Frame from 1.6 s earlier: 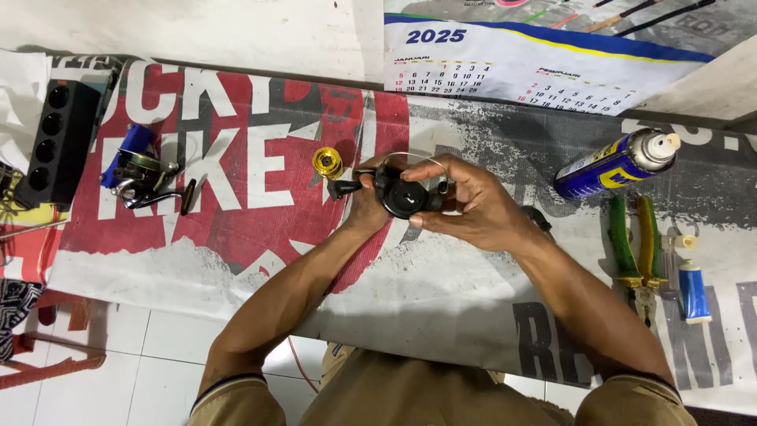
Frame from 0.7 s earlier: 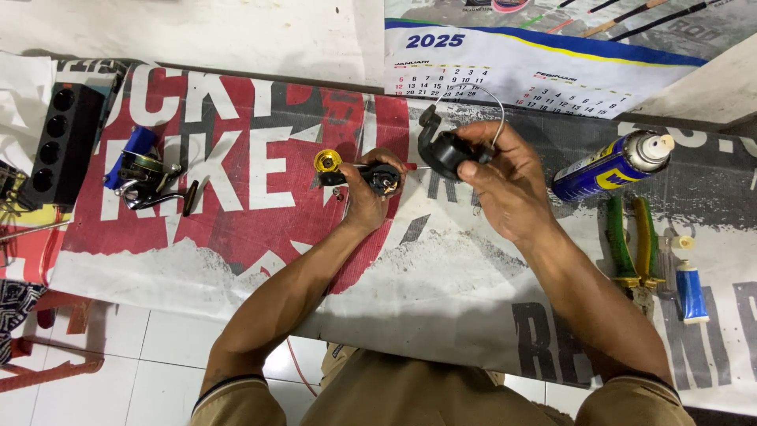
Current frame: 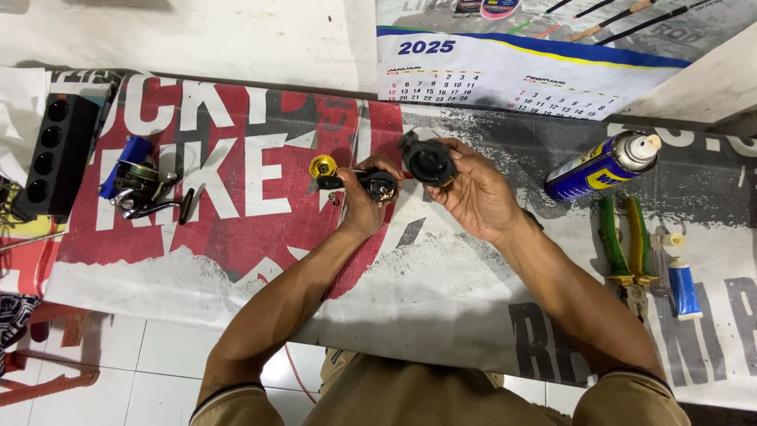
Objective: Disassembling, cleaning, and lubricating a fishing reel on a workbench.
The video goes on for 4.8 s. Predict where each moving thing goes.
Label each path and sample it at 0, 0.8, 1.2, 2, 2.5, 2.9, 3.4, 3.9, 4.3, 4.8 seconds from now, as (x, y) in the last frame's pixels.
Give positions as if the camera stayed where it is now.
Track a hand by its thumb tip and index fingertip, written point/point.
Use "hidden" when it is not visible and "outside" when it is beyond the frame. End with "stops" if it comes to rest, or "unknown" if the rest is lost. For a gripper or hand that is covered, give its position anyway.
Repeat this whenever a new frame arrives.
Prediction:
black fishing reel body: (376, 185) (378, 185) (384, 190) (387, 195) (387, 195) (386, 194) (386, 196) (386, 194) (380, 191) (392, 211)
black reel rotor with bail wire: (429, 162) (428, 165) (424, 163) (424, 178) (425, 181) (425, 181) (426, 177) (429, 173) (433, 153) (406, 149)
small red-handled screwdriver: hidden hidden hidden hidden hidden hidden hidden hidden (410, 181) (430, 212)
left hand: (334, 170)/(396, 175) (335, 169)/(396, 176) (363, 165)/(400, 175) (391, 174)/(394, 192) (392, 174)/(392, 193) (389, 174)/(392, 191) (387, 174)/(393, 191) (380, 175)/(390, 191) (377, 165)/(394, 182) (396, 184)/(414, 205)
right hand: (455, 152)/(435, 144) (454, 155)/(437, 157) (438, 176)/(427, 164) (429, 172)/(428, 177) (424, 190)/(426, 182) (421, 188)/(424, 190) (439, 158)/(420, 152) (444, 157)/(422, 140) (448, 148)/(446, 118) (420, 157)/(400, 134)

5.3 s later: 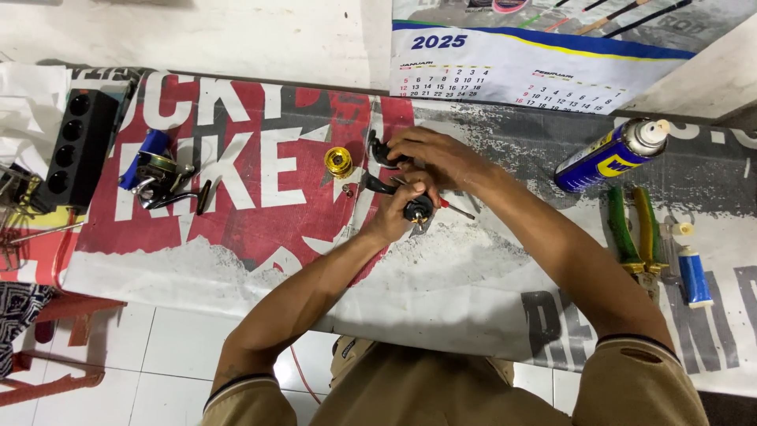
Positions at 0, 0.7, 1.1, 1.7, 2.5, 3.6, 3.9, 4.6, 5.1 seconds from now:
black fishing reel body: (416, 208) (407, 184) (414, 178) (411, 184) (409, 191) (416, 185) (423, 178) (413, 167) (405, 159)
small red-handled screwdriver: (450, 206) (441, 185) (443, 190) hidden hidden hidden hidden hidden (436, 156)
left hand: (423, 184)/(439, 203) (403, 157)/(422, 170) (399, 153)/(428, 166) (380, 175)/(426, 174) (366, 177)/(427, 186) (362, 178)/(441, 180) (371, 187)/(442, 163) (360, 182)/(435, 169) (351, 180)/(420, 152)
right hand: (404, 174)/(394, 163) (432, 193)/(424, 176) (429, 186)/(430, 166) (433, 187)/(435, 170) (418, 211)/(428, 190) (426, 199)/(435, 200) (428, 187)/(420, 195) (420, 214)/(421, 205) (440, 191)/(440, 193)

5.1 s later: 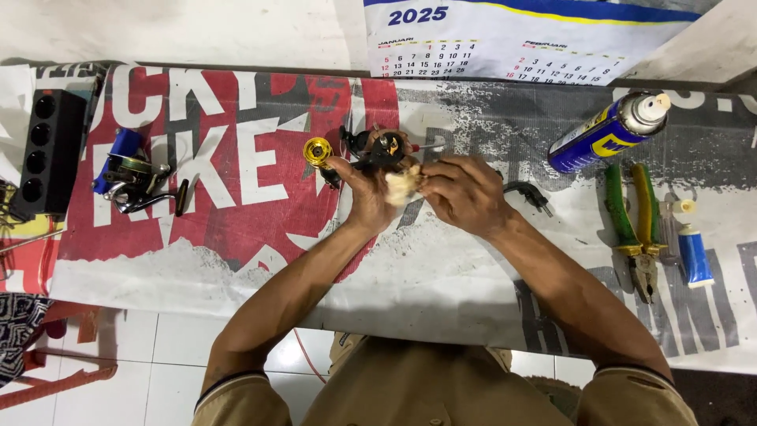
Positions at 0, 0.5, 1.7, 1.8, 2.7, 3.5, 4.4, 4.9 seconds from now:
black fishing reel body: (386, 151) (395, 160) (410, 162) (408, 162) (414, 175) (405, 180) (395, 201) (391, 204)
small red-handled screwdriver: (419, 147) hidden (386, 124) (380, 123) (383, 121) (387, 123) (425, 160) hidden
small crumpled off-white rag: (402, 185) (432, 169) (412, 178) (411, 178) (423, 202) (436, 195) (442, 208) (403, 203)
left hand: (331, 177)/(402, 143) (346, 169)/(403, 134) (427, 225)/(416, 142) (431, 189)/(406, 138) (429, 243)/(416, 152) (410, 249)/(410, 158) (362, 226)/(420, 182) (344, 186)/(400, 200)
right hand: (423, 185)/(423, 188) (436, 174)/(420, 172) (431, 191)/(412, 180) (422, 193)/(412, 182) (443, 207)/(431, 208) (450, 208)/(436, 201) (464, 223)/(452, 216) (415, 212)/(400, 208)

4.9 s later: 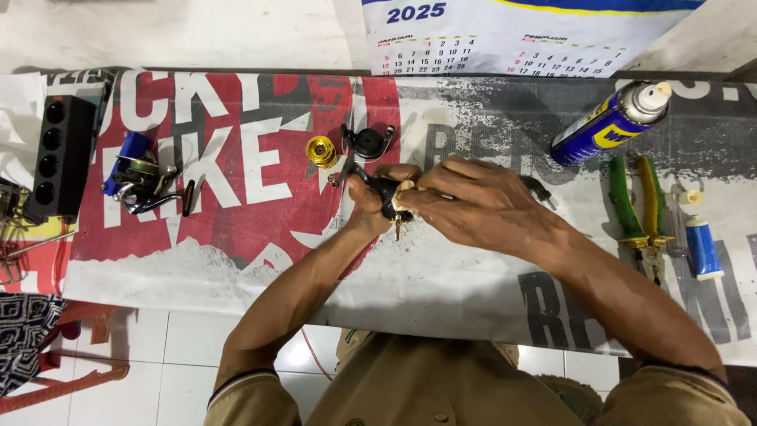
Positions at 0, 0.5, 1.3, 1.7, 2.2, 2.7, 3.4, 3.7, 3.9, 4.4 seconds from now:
black fishing reel body: (393, 199) (395, 204) (390, 196) (384, 197) (388, 189) (391, 184) (388, 156) (380, 141) (379, 144) (362, 123)
small red-handled screwdriver: hidden hidden hidden hidden hidden hidden (427, 153) (421, 140) (421, 138) (410, 123)
small crumpled off-white rag: (403, 195) (415, 186) (423, 207) (397, 188) (411, 193) (417, 182) (419, 190) (439, 171) (453, 158) (488, 124)
left hand: (346, 182)/(403, 196) (336, 177)/(404, 200) (330, 174)/(405, 203) (337, 173)/(408, 191) (324, 169)/(405, 194) (331, 167)/(411, 192) (326, 143)/(405, 152) (337, 125)/(395, 136) (335, 130)/(392, 136) (337, 114)/(375, 117)
right hand: (415, 204)/(400, 201) (429, 203)/(424, 201) (441, 218)/(432, 217) (406, 205)/(396, 198) (413, 209)/(416, 207) (421, 192)/(412, 194) (435, 191)/(431, 200) (424, 229)/(410, 229) (421, 185)/(417, 183) (494, 135)/(486, 122)

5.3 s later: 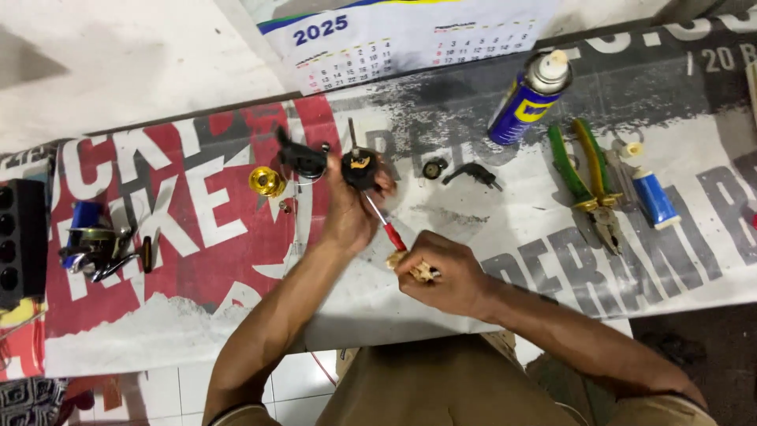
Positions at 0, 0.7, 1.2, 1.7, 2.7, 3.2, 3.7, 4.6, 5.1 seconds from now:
black fishing reel body: (360, 167) (345, 167) (326, 167) (365, 189) (372, 211) (340, 169) (320, 121) (316, 96) (325, 93)
small red-handled screwdriver: (388, 227) (359, 228) (347, 227) (364, 242) (365, 242) hidden hidden (344, 171) (342, 161)
small crumpled off-white rag: (414, 267) (479, 208) hidden hidden hidden (376, 156) (333, 112) (334, 104) (321, 113)
left hand: (324, 157)/(378, 161) (322, 149)/(362, 160) (302, 154)/(345, 157) (346, 172)/(374, 183) (360, 201)/(384, 198) (325, 172)/(354, 147) (300, 124)/(328, 94) (290, 88)/(328, 81) (297, 93)/(330, 73)
right hand: (394, 276)/(394, 269) (475, 209)/(464, 199) (479, 162)/(483, 164) (401, 186)/(407, 170) (370, 189)/(371, 187) (394, 158)/(356, 141) (346, 121)/(320, 105) (358, 114)/(343, 105) (348, 120)/(319, 113)

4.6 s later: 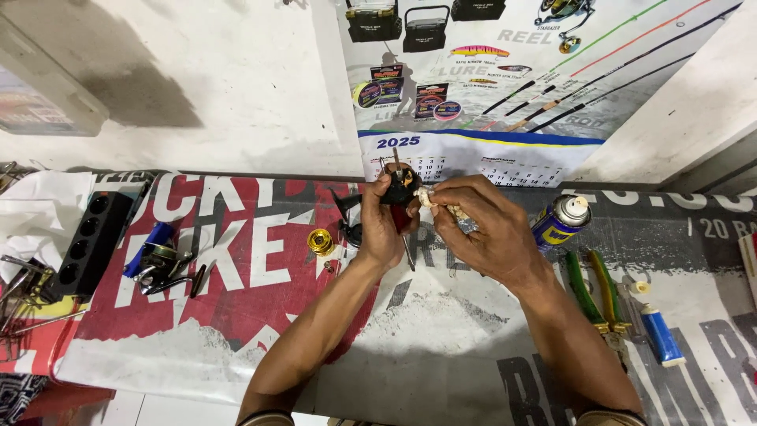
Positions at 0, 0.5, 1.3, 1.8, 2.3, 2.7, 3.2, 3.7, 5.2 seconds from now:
black fishing reel body: (400, 186) (411, 187) (405, 234) (401, 234) (402, 228) (413, 226) stops
small red-handled screwdriver: (406, 245) (410, 237) (404, 256) (400, 267) hidden hidden hidden hidden hidden
small crumpled off-white rag: (426, 196) (416, 200) (444, 227) (462, 245) (451, 251) (452, 244) (452, 240) stops
left hand: (385, 177)/(410, 178) (395, 183)/(415, 173) (386, 241)/(419, 224) (364, 204)/(418, 227) (390, 200)/(421, 219) (418, 202)/(418, 210) (415, 199)/(421, 210) (421, 192)/(423, 212) (408, 174)/(427, 205)
right hand: (440, 207)/(433, 198) (433, 209)/(415, 200) (477, 221)/(449, 226) (440, 244)/(439, 242) (420, 253)/(406, 238) (423, 252)/(417, 234) (422, 250)/(420, 229) (430, 250)/(424, 228) (432, 240)/(420, 220)

